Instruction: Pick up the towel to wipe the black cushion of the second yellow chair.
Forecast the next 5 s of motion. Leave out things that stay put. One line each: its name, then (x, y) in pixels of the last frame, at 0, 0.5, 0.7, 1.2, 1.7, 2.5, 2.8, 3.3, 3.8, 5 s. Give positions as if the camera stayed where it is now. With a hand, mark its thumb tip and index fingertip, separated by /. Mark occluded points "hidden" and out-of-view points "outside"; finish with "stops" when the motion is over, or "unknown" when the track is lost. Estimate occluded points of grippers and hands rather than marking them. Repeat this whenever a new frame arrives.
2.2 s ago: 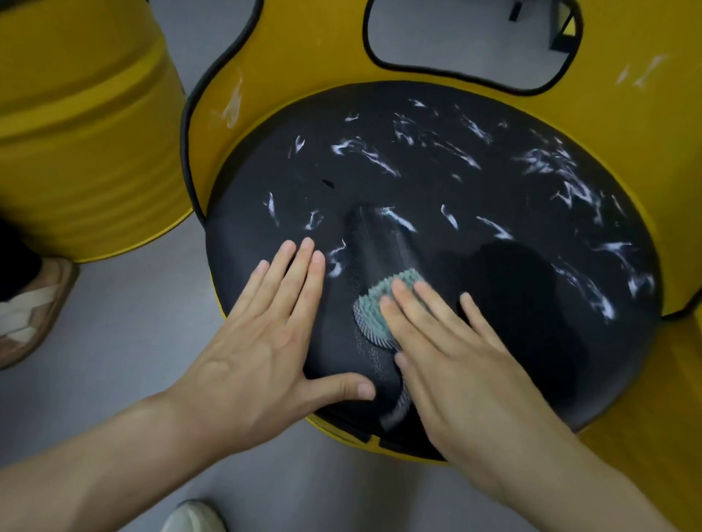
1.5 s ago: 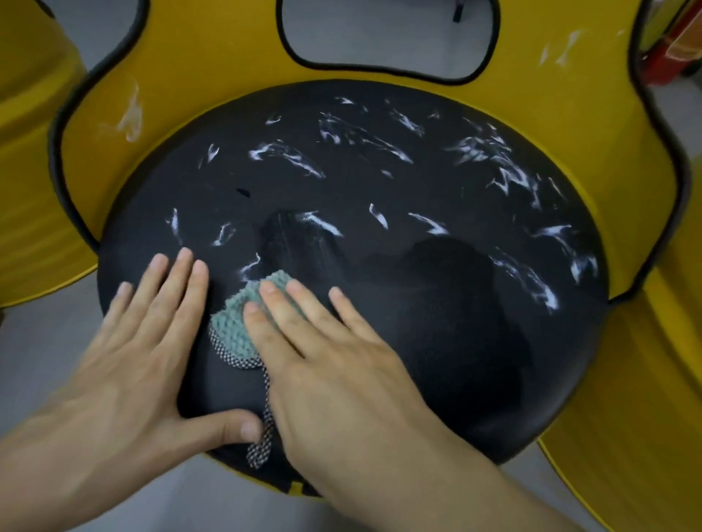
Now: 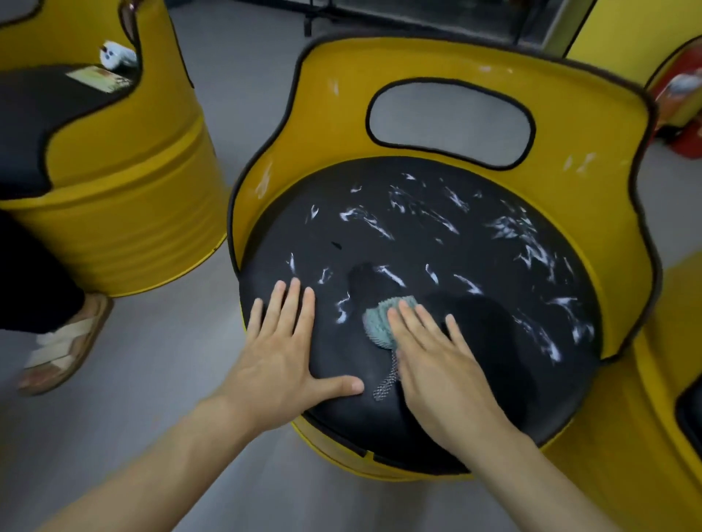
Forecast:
teal towel with checkered trim: (386, 321) (365, 297) (377, 324) (357, 283) (344, 287) (341, 338) (332, 298) (342, 284) (336, 301) (341, 300)
left hand: (365, 379)/(308, 278) (365, 377)/(307, 275) (364, 379)/(308, 275) (363, 378)/(308, 276) (361, 375)/(306, 274) (355, 376)/(299, 276) (355, 375)/(298, 275) (355, 373)/(295, 276) (352, 366)/(277, 277) (328, 361)/(279, 268)
right hand: (408, 352)/(401, 311) (378, 318)/(370, 277) (398, 365)/(389, 318) (371, 305)/(362, 268) (357, 313)/(349, 270) (367, 371)/(342, 330) (346, 328)/(334, 276) (357, 305)/(347, 259) (348, 329)/(341, 281) (342, 324)/(357, 289)

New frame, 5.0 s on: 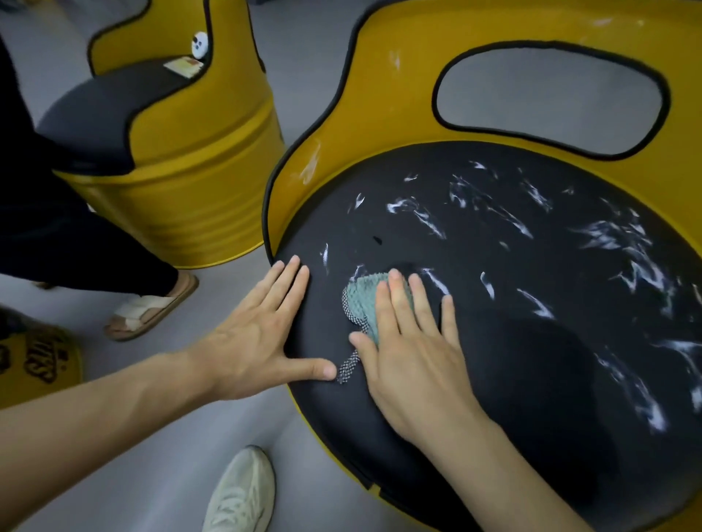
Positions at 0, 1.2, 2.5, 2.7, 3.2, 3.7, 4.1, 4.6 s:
teal towel with checkered trim: (370, 304) (384, 346) (373, 305) (380, 329) (376, 311) (365, 321) (365, 312) (363, 321)
left hand: (340, 372)/(307, 260) (325, 338)/(298, 250) (329, 332)/(302, 253) (333, 341)/(302, 251) (334, 344)/(302, 240) (334, 342)/(302, 240) (338, 337)/(303, 241) (335, 339)/(296, 239)
right hand: (365, 331)/(391, 293) (349, 380)/(402, 332) (347, 327)/(386, 291) (354, 350)/(392, 317) (355, 330)/(387, 302) (356, 339)/(375, 314) (357, 333)/(376, 305) (356, 336)/(373, 311)

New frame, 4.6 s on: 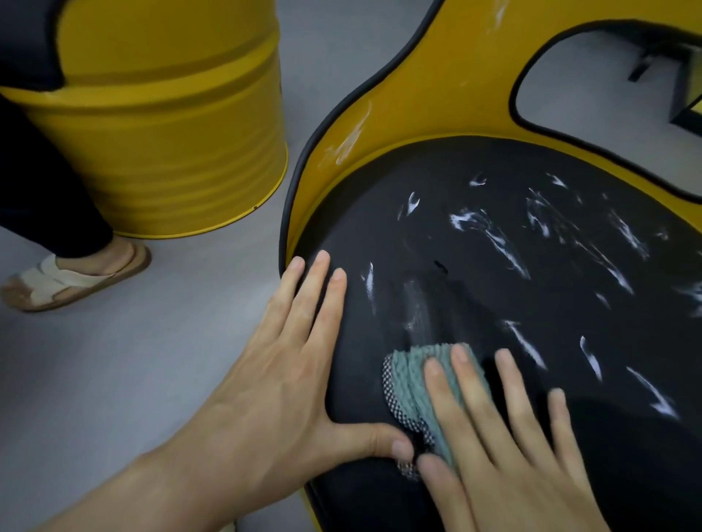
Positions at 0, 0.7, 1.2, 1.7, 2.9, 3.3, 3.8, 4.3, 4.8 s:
teal towel with checkered trim: (422, 390) (394, 281) (404, 301) (411, 303) (401, 240) (410, 338) (398, 339) (377, 312) (367, 287)
left hand: (420, 460)/(340, 257) (416, 442)/(342, 248) (420, 435)/(352, 252) (418, 438)/(349, 248) (419, 441)/(347, 249) (419, 439)/(347, 248) (417, 448)/(338, 243) (415, 437)/(332, 243) (410, 436)/(331, 242)
right hand: (424, 427)/(428, 369) (401, 314)/(405, 250) (408, 327)/(418, 261) (418, 329)/(430, 261) (408, 265)/(417, 215) (424, 378)/(426, 296) (414, 386)/(408, 305) (398, 356)/(384, 279) (381, 321)/(370, 251)

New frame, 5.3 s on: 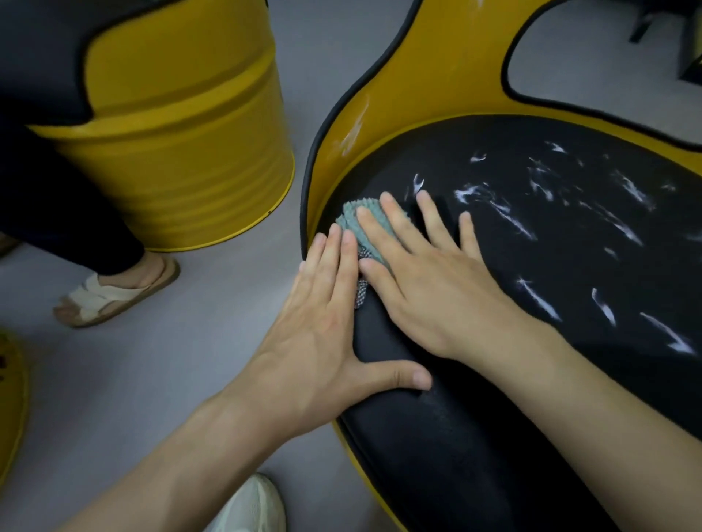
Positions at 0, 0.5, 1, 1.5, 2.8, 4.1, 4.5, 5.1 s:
teal towel with checkered trim: (364, 227) (367, 238) (391, 274) (422, 291) (410, 264) (427, 285) (411, 286) (416, 285)
left hand: (441, 380)/(344, 219) (432, 373)/(344, 222) (435, 380)/(348, 224) (437, 386)/(354, 227) (437, 306)/(377, 214) (416, 249)/(363, 186) (407, 234)/(361, 179) (405, 241)/(364, 185)
right hand: (366, 254)/(365, 199) (378, 258)/(371, 203) (407, 297)/(398, 234) (432, 329)/(427, 260) (406, 295)/(409, 234) (428, 322)/(420, 279) (397, 333)/(388, 280) (413, 327)/(407, 280)

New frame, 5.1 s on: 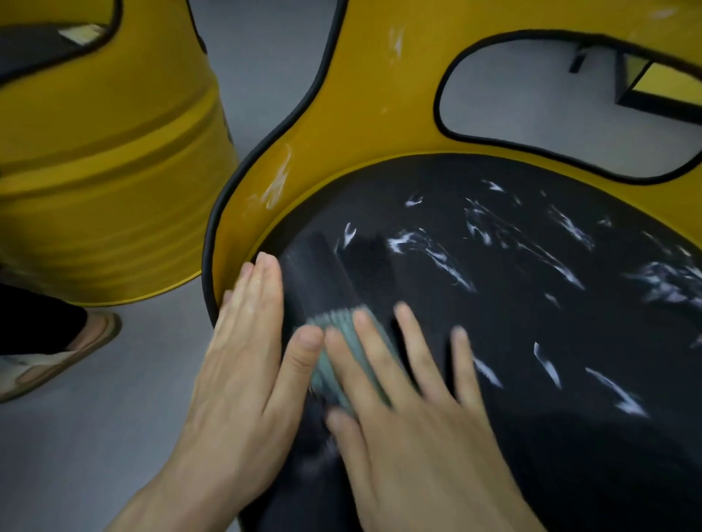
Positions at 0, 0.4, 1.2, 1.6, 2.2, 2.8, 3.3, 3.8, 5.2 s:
teal towel with checkered trim: (343, 354) (310, 271) (447, 323) (480, 430) (492, 444) (515, 463) (559, 506) (568, 467) (513, 342)
left hand: (304, 322)/(270, 251) (313, 330)/(273, 253) (480, 438)/(410, 306) (478, 439)/(403, 316) (465, 413)/(407, 308) (451, 426)/(405, 337) (475, 449)/(407, 334) (512, 477)/(422, 353) (511, 470)/(435, 348)
right hand: (337, 409)/(337, 345) (312, 295)/(316, 233) (454, 361)/(452, 290) (491, 476)/(475, 405) (493, 494)/(483, 412) (534, 520)/(518, 430) outside/(558, 462) outside/(572, 442) (520, 379)/(513, 310)

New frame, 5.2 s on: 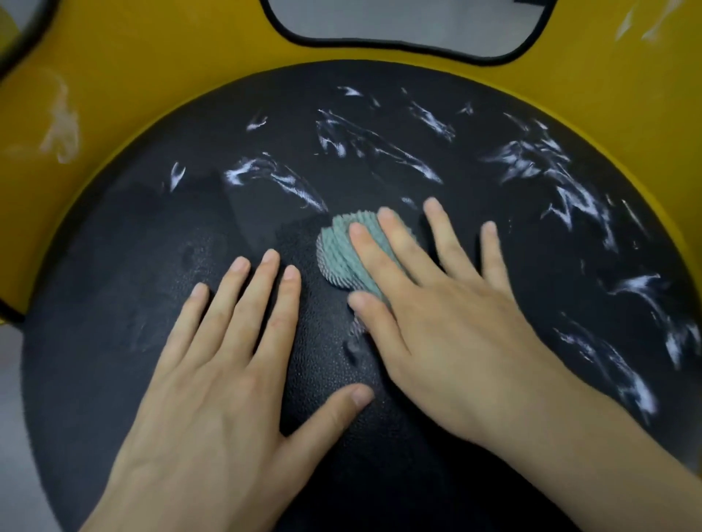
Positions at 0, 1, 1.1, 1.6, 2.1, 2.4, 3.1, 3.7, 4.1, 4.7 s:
teal towel with checkered trim: (355, 251) (365, 268) (346, 232) (352, 225) (353, 225) (396, 354) (452, 393) (467, 343) (491, 364) (471, 320)
left hand: (359, 381)/(290, 280) (358, 380)/(291, 280) (360, 381)/(294, 280) (360, 379)/(292, 281) (344, 388)/(289, 280) (345, 392)/(289, 281) (405, 394)/(325, 282) (498, 393)/(418, 231) (438, 345)/(377, 269) (436, 355)/(374, 264)
right hand: (359, 288)/(358, 218) (371, 296)/(365, 226) (355, 253)/(357, 185) (358, 243)/(365, 177) (366, 244)/(362, 182) (402, 390)/(395, 336) (460, 429)/(449, 354) (483, 387)/(471, 317) (497, 412)/(488, 337) (483, 358)/(478, 294)

